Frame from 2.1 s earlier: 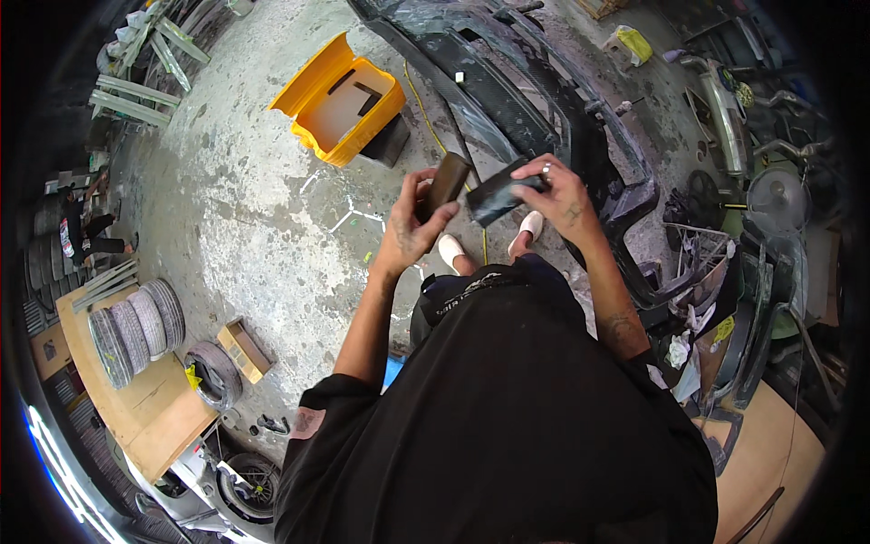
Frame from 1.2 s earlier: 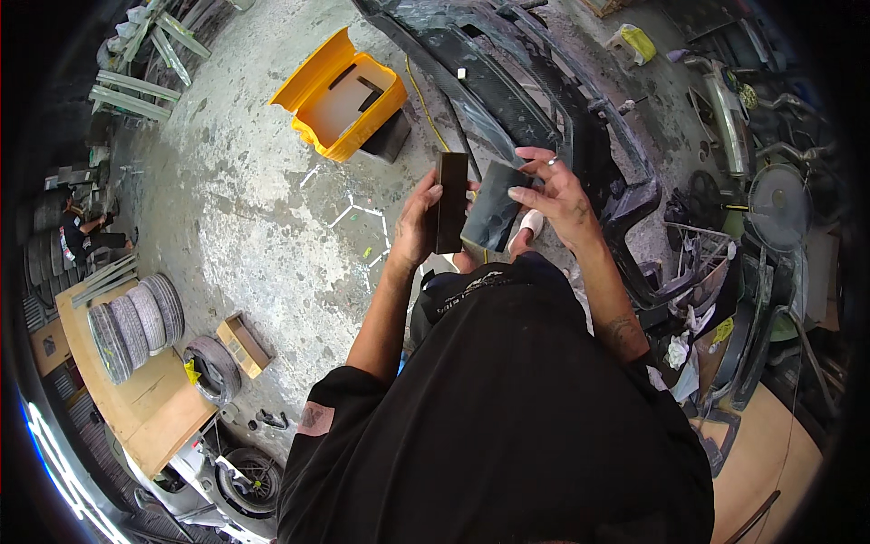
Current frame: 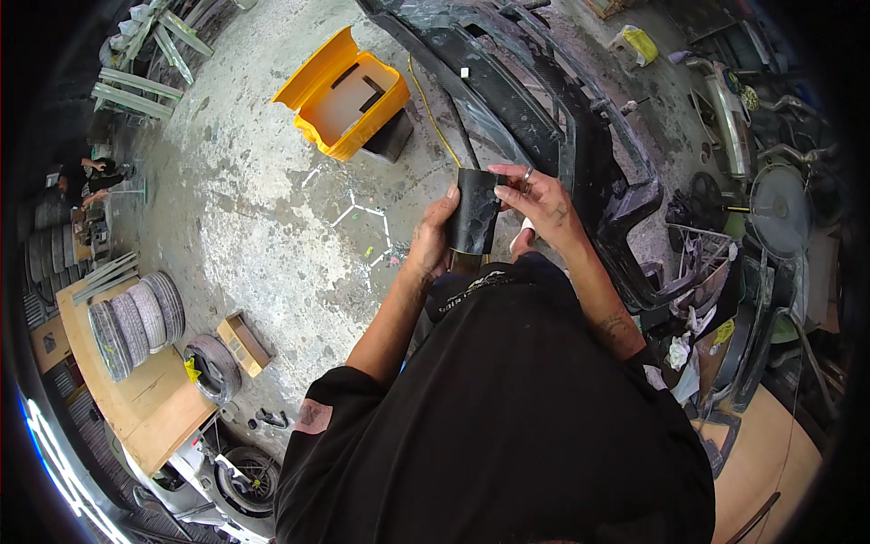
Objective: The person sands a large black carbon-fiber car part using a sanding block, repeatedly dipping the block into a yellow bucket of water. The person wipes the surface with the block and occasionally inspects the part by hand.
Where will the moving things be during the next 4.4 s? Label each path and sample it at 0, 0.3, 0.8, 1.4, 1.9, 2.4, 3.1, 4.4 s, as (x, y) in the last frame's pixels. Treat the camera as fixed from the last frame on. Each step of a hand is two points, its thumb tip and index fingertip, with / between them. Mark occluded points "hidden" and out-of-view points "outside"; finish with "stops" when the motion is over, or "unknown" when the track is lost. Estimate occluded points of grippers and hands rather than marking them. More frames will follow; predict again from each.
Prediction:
dark brown sanding block: (469, 231) (470, 234) (480, 227) (488, 210) (483, 184) (334, 80) (350, 97) (463, 120)
dark sandpaper sheet: (474, 212) (475, 214) (487, 210) (494, 190) (482, 168) (335, 78) (350, 95) (466, 117)
left hand: (452, 188)/(482, 196) (450, 189)/(482, 195) (463, 180)/(490, 189) (475, 164)/(498, 170) (460, 149)/(483, 153) (344, 76)/(339, 74) (357, 100)/(350, 92) (475, 125)/(458, 109)
right hand: (499, 192)/(490, 170) (501, 196)/(490, 173) (515, 193)/(505, 168) (516, 177)/(520, 130) (519, 141)/(514, 99) (496, 43)/(510, 11) (503, 52)/(509, 25) (504, 72)/(508, 41)

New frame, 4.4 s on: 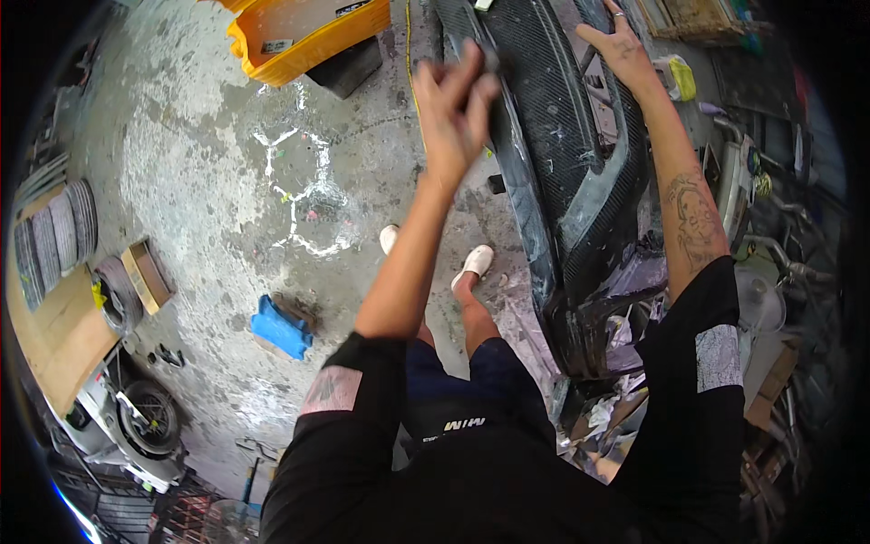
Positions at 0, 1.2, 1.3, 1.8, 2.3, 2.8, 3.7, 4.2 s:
dark brown sanding block: (476, 68) (419, 116) (424, 118) (479, 125) (488, 128) (492, 137) (438, 65) (427, 150)
dark sandpaper sheet: (484, 64) (420, 112) (426, 114) (486, 120) (495, 123) (499, 130) (444, 59) (449, 128)
left hand: (493, 85)/(476, 44) (438, 124)/(413, 101) (441, 125)/(415, 102) (486, 139)/(479, 106) (495, 140)/(490, 108) (504, 155)/(496, 125) (450, 64)/(434, 31) (447, 151)/(481, 106)
right hand: (579, 28)/outside (580, 45)/(588, 25) (586, 48)/(584, 28) (589, 40)/(593, 14) (592, 38)/(622, 7) (592, 36)/(619, 5) (576, 34)/(597, 9) (583, 38)/(595, 20)

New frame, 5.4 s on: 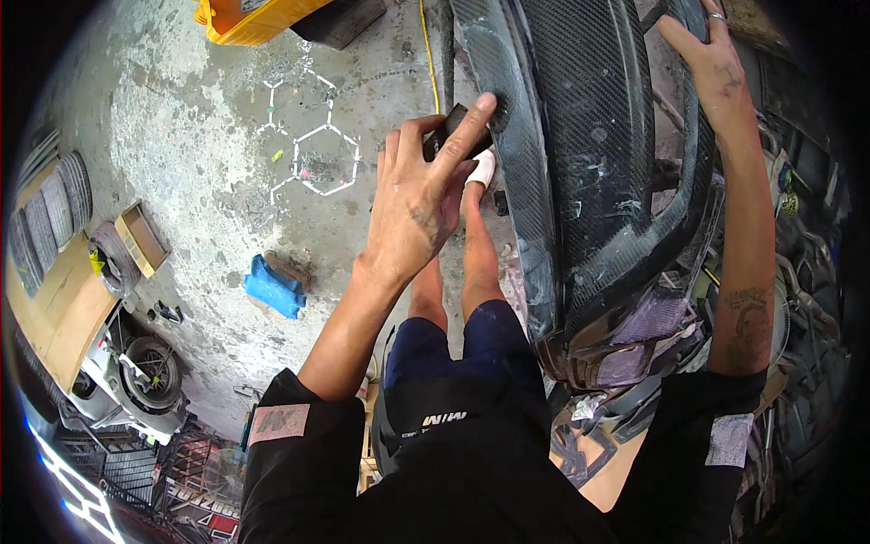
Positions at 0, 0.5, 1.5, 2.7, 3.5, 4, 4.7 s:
dark brown sanding block: (455, 135) (445, 154) (457, 80) (431, 116) (432, 23) (508, 177) (505, 219)
dark sandpaper sheet: (459, 132) (449, 152) (467, 73) (443, 107) (438, 20) (524, 173) (519, 215)
left hand: (465, 168)/(486, 104) (453, 184)/(471, 124) (485, 127)/(462, 66) (483, 164)/(440, 106) (484, 61)/(451, 3) (526, 207)/(521, 159) outside
right hand: (667, 24)/outside (661, 16)/outside (662, 24)/outside (668, 27)/outside (649, 9)/outside (678, 38)/outside (668, 25)/outside

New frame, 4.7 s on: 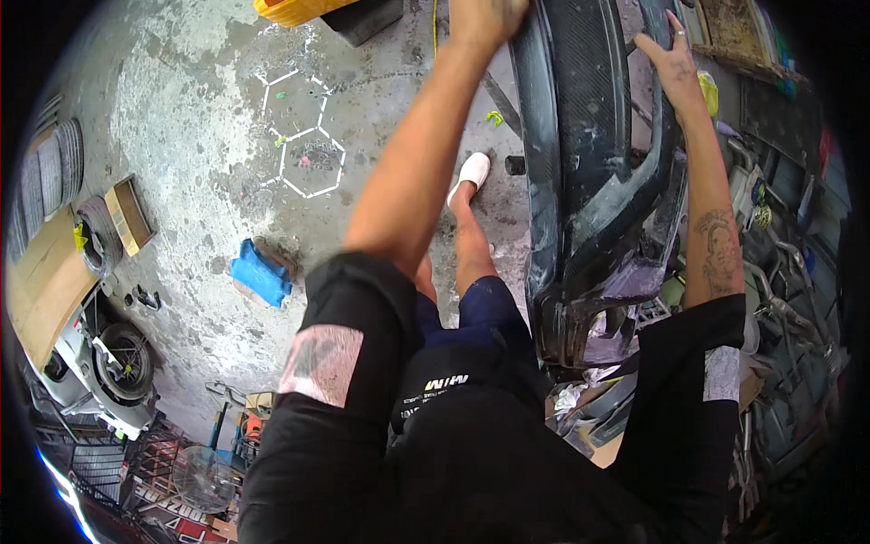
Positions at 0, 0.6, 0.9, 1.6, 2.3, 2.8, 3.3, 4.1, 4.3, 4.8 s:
dark brown sanding block: (536, 146) (532, 169) (510, 141) (522, 118) outside outside outside (535, 143) (502, 23) (522, 108)
dark sandpaper sheet: (545, 143) (541, 166) (518, 137) (533, 113) outside outside outside (543, 141) (508, 22) (532, 106)
left hand: outside (541, 187)/(539, 149) (534, 153)/(519, 112) (551, 126)/(525, 90) outside outside outside (539, 156)/(547, 114) (515, 37)/outside (524, 127)/(540, 94)
right hand: (640, 43)/(659, 12) (636, 46)/(663, 22) (623, 41)/(654, 19) (630, 37)/(665, 15) (619, 25)/outside (628, 15)/outside (635, 19)/outside (645, 48)/(678, 27) (637, 33)/(667, 12) (644, 47)/(676, 26)

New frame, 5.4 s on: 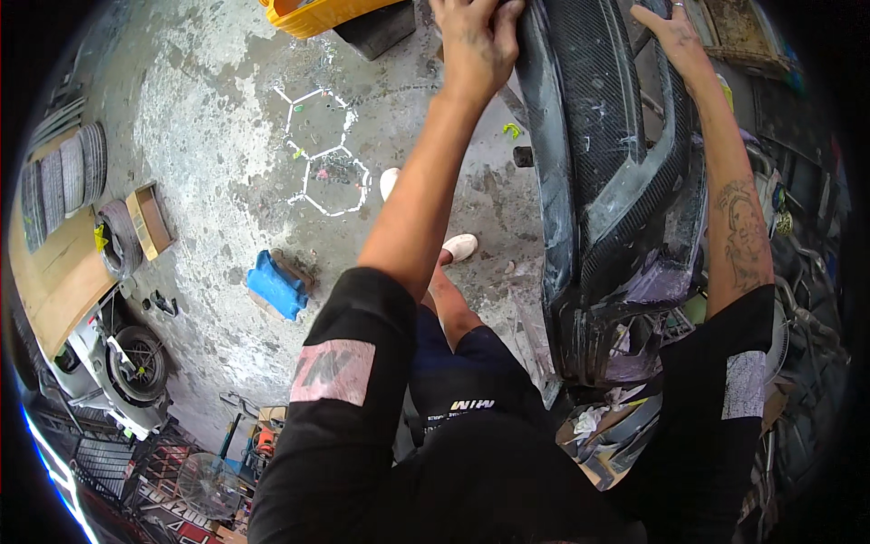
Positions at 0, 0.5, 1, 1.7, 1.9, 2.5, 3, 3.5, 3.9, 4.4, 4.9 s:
dark brown sanding block: (498, 8) (532, 104) (525, 34) (540, 153) (542, 168) (549, 210) (554, 167) (486, 35) (486, 16) outside outside
dark sandpaper sheet: (503, 5) (541, 102) (536, 32) (548, 151) (551, 166) (559, 208) (565, 163) (495, 31) (496, 11) outside outside
left hand: (513, 0)/outside (535, 124)/(538, 84) (537, 65)/(531, 21) (544, 160)/(551, 118) outside (552, 220)/(557, 184) (567, 172)/(564, 128) (510, 48)/(494, 21) (509, 28)/outside outside outside
right hand: (637, 12)/outside (640, 20)/outside (630, 12)/outside (635, 15)/outside (635, 13)/outside (635, 21)/outside (652, 34)/outside (628, 11)/outside (633, 6)/outside outside outside

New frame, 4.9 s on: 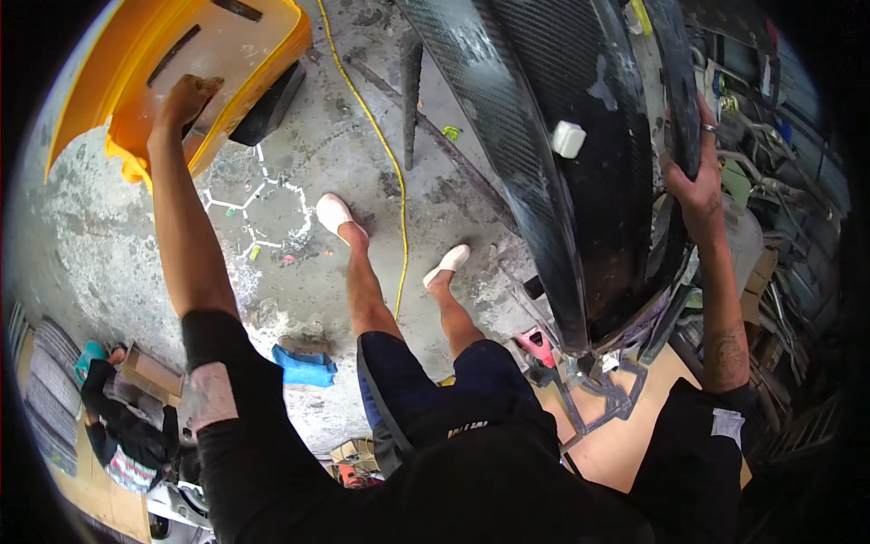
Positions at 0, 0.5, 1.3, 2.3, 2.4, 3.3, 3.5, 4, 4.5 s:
dark brown sanding block: (198, 98) (589, 349) (567, 374) (583, 383) (567, 374) (560, 391) (554, 380) (589, 368) (588, 368)
dark sandpaper sheet: (203, 94) (597, 344) (577, 370) (593, 377) (581, 367) (569, 389) (564, 378) (601, 365) (600, 363)
left hand: (212, 89)/(214, 88) (584, 352)/(598, 347) (575, 367)/(583, 371) (590, 377)/(595, 379) (581, 363)/(584, 371) (575, 378)/(577, 398) (567, 369)/(570, 385) (600, 355)/(627, 372) (591, 358)/(612, 371)
right hand: (670, 164)/(687, 88) (688, 185)/(722, 131) (680, 198)/(713, 142) (684, 197)/(719, 137) (685, 191)/(720, 130) (677, 217)/(712, 148) (680, 223)/(712, 156) (683, 200)/(718, 137) (678, 208)/(720, 147)

